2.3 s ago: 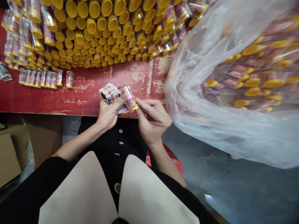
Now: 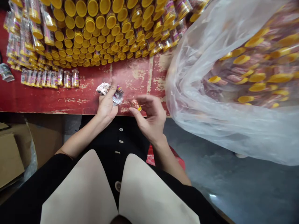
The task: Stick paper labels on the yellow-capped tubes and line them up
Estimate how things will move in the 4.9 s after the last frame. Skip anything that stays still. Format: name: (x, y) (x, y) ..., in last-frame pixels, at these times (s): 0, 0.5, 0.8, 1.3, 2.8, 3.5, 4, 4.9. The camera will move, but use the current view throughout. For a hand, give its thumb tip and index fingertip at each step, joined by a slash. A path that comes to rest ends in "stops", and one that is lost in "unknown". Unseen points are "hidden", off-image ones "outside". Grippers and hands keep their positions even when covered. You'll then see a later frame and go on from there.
stack of printed labels: (109, 93) (112, 97) (114, 98) (112, 99) (112, 89) (109, 93) (112, 94) (102, 98)
yellow-capped clear tube: (136, 105) (142, 110) (138, 106) (126, 99) (81, 74) stops
yellow-capped clear tube: hidden hidden hidden hidden hidden (146, 97) (149, 101) (113, 95)
left hand: (116, 78)/(115, 83) (120, 85)/(119, 89) (123, 87)/(120, 91) (128, 95)/(120, 96) (126, 81)/(116, 81) (121, 81)/(114, 85) (124, 85)/(119, 87) (116, 96)/(109, 90)
right hand: (132, 108)/(138, 95) (136, 114)/(143, 104) (138, 111)/(141, 100) (132, 111)/(133, 98) unknown

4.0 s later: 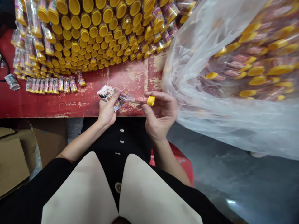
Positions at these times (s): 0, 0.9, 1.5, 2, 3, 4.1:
stack of printed labels: (109, 96) (100, 100) (78, 101) (109, 95) (112, 97) (113, 98)
yellow-capped clear tube: (140, 100) (109, 96) (83, 80) (88, 80) stops
yellow-capped clear tube: hidden hidden hidden hidden (144, 98) (142, 104)
left hand: (120, 87)/(115, 89) (113, 98)/(107, 93) (82, 93)/(81, 93) (120, 87)/(117, 90) (117, 88)/(117, 91) (122, 92)/(118, 91)
right hand: (142, 105)/(152, 95) (119, 103)/(118, 99) (94, 86)/(90, 84) (228, 64)/(239, 57) (146, 98)/(153, 86) (150, 113)/(151, 108)

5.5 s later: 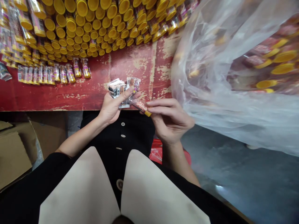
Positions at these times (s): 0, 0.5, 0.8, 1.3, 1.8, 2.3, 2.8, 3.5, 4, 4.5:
stack of printed labels: (120, 90) (115, 91) (114, 92) (111, 92) (113, 94) (112, 94) (110, 94) (89, 95) (93, 92) (115, 85)
yellow-capped clear tube: (140, 106) (140, 103) (139, 108) (138, 108) (139, 104) (133, 103) (123, 92) (94, 69) (85, 66) (85, 66)
left hand: (133, 87)/(130, 84) (124, 83)/(125, 82) (123, 82)/(122, 81) (120, 84)/(116, 83) (121, 85)/(122, 83) (122, 86)/(120, 84) (123, 87)/(118, 88) (92, 86)/(92, 85) (102, 83)/(100, 85) (129, 70)/(123, 76)
right hand: (151, 113)/(149, 111) (151, 109)/(150, 106) (150, 112)/(149, 110) (149, 112)/(147, 110) (151, 107)/(148, 107) (141, 110)/(143, 100) (131, 105)/(132, 92) (103, 73)/(100, 70) (225, 41)/(218, 38) unknown

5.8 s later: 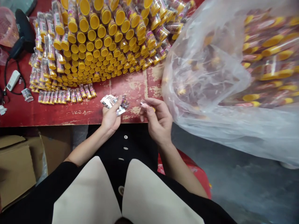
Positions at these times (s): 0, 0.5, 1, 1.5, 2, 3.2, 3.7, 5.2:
stack of printed labels: (113, 103) (113, 104) (113, 105) (114, 107) (115, 107) stops
yellow-capped clear tube: (147, 107) (140, 105) (144, 109) (141, 116) (146, 111) (144, 114) (133, 109) (96, 89)
left hand: (121, 95)/(117, 95) (120, 96)/(116, 95) (121, 97)/(117, 95) (122, 98)/(116, 100) (124, 99)/(119, 98) (128, 101)/(121, 100) (131, 106)/(126, 105) (126, 98)/(122, 102)
right hand: (144, 109)/(144, 100) (133, 107)/(134, 101) (144, 114)/(145, 107) (139, 108)/(139, 112) (148, 108)/(147, 108) (147, 115)/(148, 107) (137, 122)/(143, 106) (228, 67)/(258, 67)

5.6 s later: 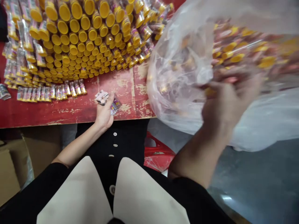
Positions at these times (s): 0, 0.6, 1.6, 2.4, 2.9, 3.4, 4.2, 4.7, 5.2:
stack of printed labels: (107, 101) (100, 103) (103, 106) (85, 112) (93, 110) (99, 100) (96, 102) (100, 104) (97, 105)
yellow-capped clear tube: (223, 83) (128, 104) (119, 109) (92, 92) (87, 88) stops
yellow-capped clear tube: hidden hidden hidden hidden hidden hidden hidden (119, 107) (110, 105)
left hand: (113, 91)/(109, 96) (106, 93)/(105, 95) (114, 104)/(111, 100) (90, 105)/(90, 102) (100, 102)/(98, 106) (107, 91)/(103, 96) (103, 89)/(102, 95) (108, 92)/(107, 100) (109, 98)/(106, 102)
right hand: (196, 83)/(186, 84) (124, 102)/(122, 94) (121, 119)/(121, 105) (97, 95)/(95, 93) unknown

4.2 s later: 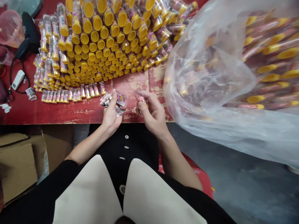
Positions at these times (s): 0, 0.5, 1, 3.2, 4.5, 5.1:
stack of printed labels: (112, 102) (115, 104) (113, 105) (115, 105) (105, 108) (110, 106)
yellow-capped clear tube: hidden (136, 108) (127, 105) (104, 90) stops
yellow-capped clear tube: hidden hidden hidden (154, 105) (130, 105) (131, 111)
left hand: (119, 90)/(118, 96) (124, 93)/(122, 101) (126, 99)/(122, 103) (125, 97)/(123, 102) (113, 98)/(111, 103) (118, 99)/(117, 99)

